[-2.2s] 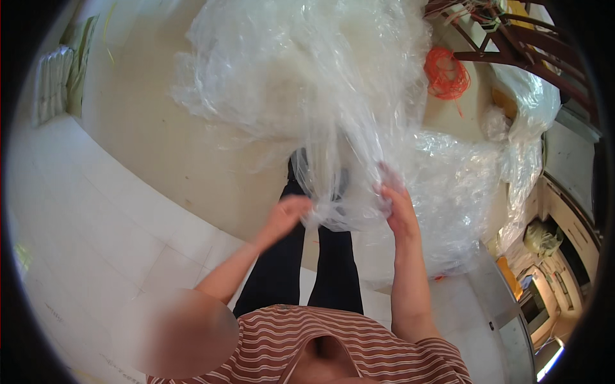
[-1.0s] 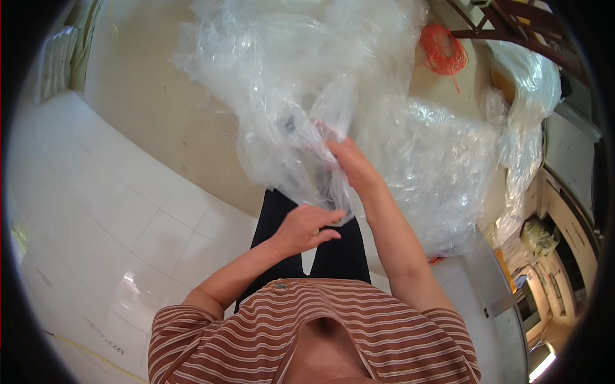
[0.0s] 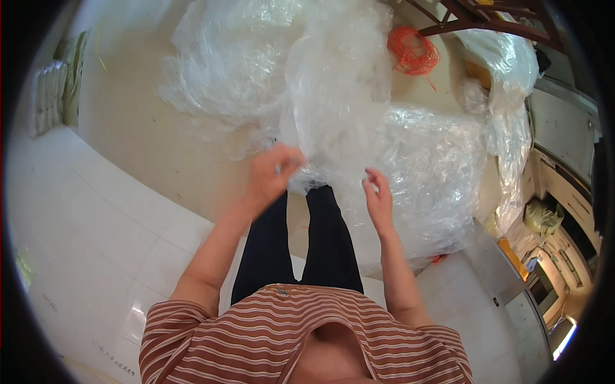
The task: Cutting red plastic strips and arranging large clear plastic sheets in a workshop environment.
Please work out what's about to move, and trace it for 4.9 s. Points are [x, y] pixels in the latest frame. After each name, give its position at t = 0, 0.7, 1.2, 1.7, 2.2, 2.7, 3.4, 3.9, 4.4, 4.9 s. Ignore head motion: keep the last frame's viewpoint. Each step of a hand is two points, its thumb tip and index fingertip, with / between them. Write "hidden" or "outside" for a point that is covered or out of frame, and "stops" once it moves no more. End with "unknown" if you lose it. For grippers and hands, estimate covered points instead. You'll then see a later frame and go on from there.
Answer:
large clear plastic sheet: [334, 101] [320, 245] [471, 264] [399, 299] [427, 294] [388, 270] [374, 297] [396, 339] [383, 321] [399, 323]
left hand: [298, 164]/[300, 160] outside [347, 367]/[345, 365] [379, 368]/[393, 375] [345, 232]/[343, 226] [185, 294]/[176, 305] [158, 219]/[158, 209] [358, 358]/[368, 358] [412, 322]/[429, 325] [327, 203]/[335, 200]
right hand: [365, 184]/[369, 172] [394, 163]/[390, 156] [520, 286]/[513, 261] [394, 335]/[409, 320] unknown

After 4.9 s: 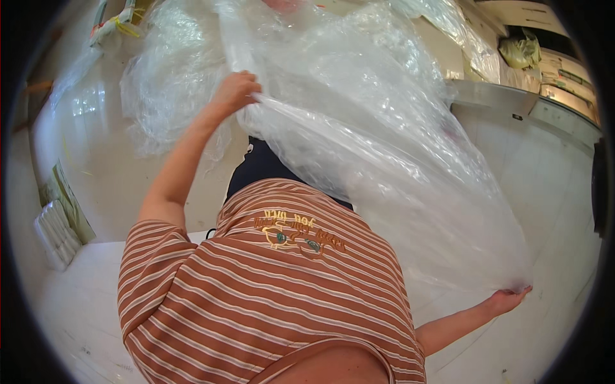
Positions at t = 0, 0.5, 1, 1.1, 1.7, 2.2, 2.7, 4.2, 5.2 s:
large clear plastic sheet: [375, 134] [359, 143] [375, 156] [379, 154] [331, 69] [380, 117] [401, 121] [391, 143] [377, 156]
left hand: [254, 102]/[255, 94] [199, 110]/[201, 109] [346, 83]/[354, 81] [357, 85]/[365, 81] [393, 124]/[399, 116] [253, 9]/[246, 1] [240, 18]/[248, 1] [252, 132]/[254, 123] outside
right hand: [533, 287]/[532, 277] [528, 335]/[535, 325] [512, 370]/[520, 364] [511, 363]/[519, 358] [426, 144]/[435, 133] [528, 200]/[527, 198] [556, 234]/[560, 226] [572, 297]/[572, 297] [466, 216]/[468, 212]

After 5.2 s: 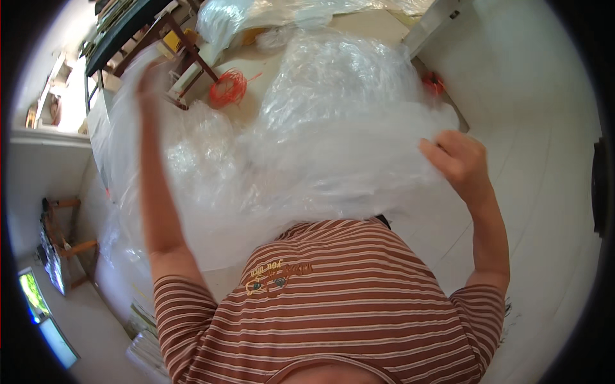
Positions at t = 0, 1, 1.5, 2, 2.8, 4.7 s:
large clear plastic sheet: [307, 173] [340, 145] [312, 143] [357, 71] [329, 125] [246, 114]
left hand: [162, 76]/[164, 66] [162, 197]/[171, 185] [136, 108]/[136, 103] [207, 97]/[209, 95] [268, 173]/[263, 167] [289, 217]/[297, 221]
right hand: [439, 153]/[432, 148] [496, 131]/[499, 127] [495, 128]/[499, 136] [512, 148]/[513, 142] [434, 174]/[439, 170] [222, 139]/[224, 147]

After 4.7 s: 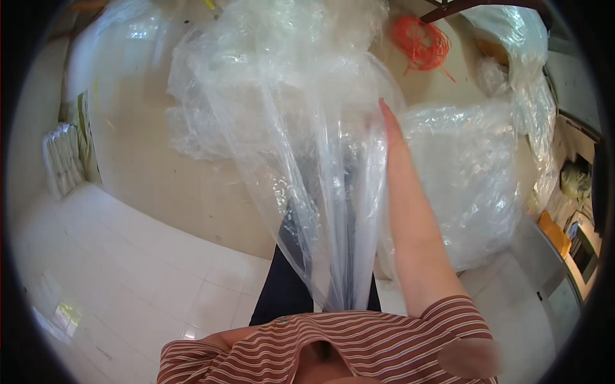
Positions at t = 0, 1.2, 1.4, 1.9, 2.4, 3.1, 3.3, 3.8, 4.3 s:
large clear plastic sheet: [312, 173] [330, 182] [330, 183] [308, 173] [307, 154] [302, 187] [289, 225] [284, 252] [343, 319]
left hand: [348, 299]/[346, 301] [330, 128]/[319, 121] [334, 184]/[337, 182] [223, 194]/[226, 193] [317, 166]/[308, 147] [268, 247]/[273, 246] [281, 329]/[279, 332] [267, 369]/[270, 369] [262, 343]/[259, 342]
right hand: [382, 101]/[367, 105] [280, 284]/[273, 272] [298, 275]/[291, 265] [370, 148]/[374, 140] [343, 168]/[346, 164] [338, 215]/[330, 215] [345, 188]/[337, 189] [268, 232]/[273, 207] [573, 254]/[574, 249]

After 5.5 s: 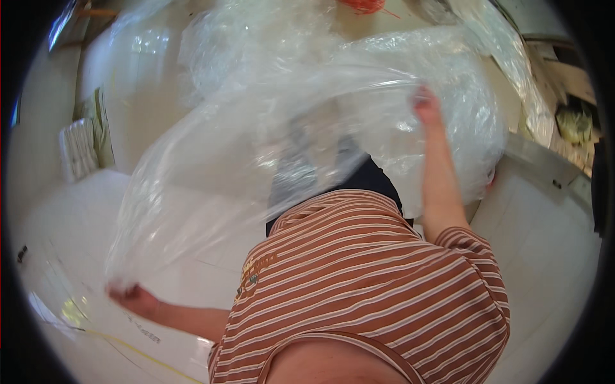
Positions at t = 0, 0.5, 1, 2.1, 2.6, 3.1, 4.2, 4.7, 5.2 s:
large clear plastic sheet: [274, 134] [326, 157] [275, 205] [217, 148] [358, 107] [332, 143] [361, 142] [331, 120] [333, 117]
left hand: [113, 291]/[113, 284] [217, 221]/[217, 218] [216, 314]/[214, 320] [111, 288]/[110, 277] [121, 243]/[123, 231] [180, 213]/[183, 213] [94, 234]/[97, 230] [77, 215]/[77, 216] [71, 237]/[69, 228]
right hand: [427, 94]/[424, 88] [518, 168]/[523, 170] [297, 155]/[300, 128] outside [478, 141]/[475, 138] [532, 181]/[531, 177] [457, 174]/[456, 173] [490, 166]/[491, 157] [407, 97]/[400, 98]

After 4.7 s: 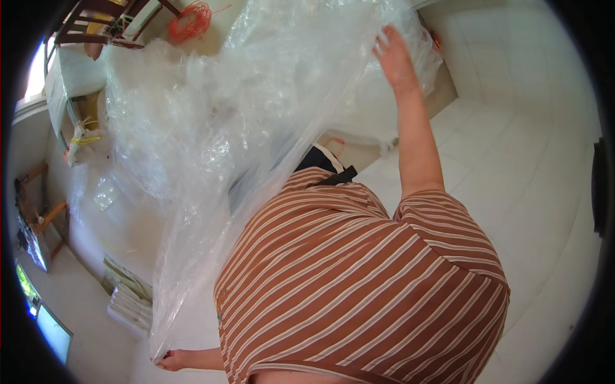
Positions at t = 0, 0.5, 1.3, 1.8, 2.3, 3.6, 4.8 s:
large clear plastic sheet: [259, 130] [228, 145] [287, 128] [266, 154] [230, 222] [220, 107] [224, 112]
left hand: [153, 351]/[155, 352] [158, 367]/[153, 363] [175, 297]/[177, 299] [204, 282]/[202, 280] outside [206, 249]/[205, 246] [146, 121]/[145, 119]
right hand: [388, 38]/[386, 29] [269, 65]/[266, 71] [469, 86]/[468, 90] [437, 60]/[443, 54] [253, 165]/[255, 154] unknown

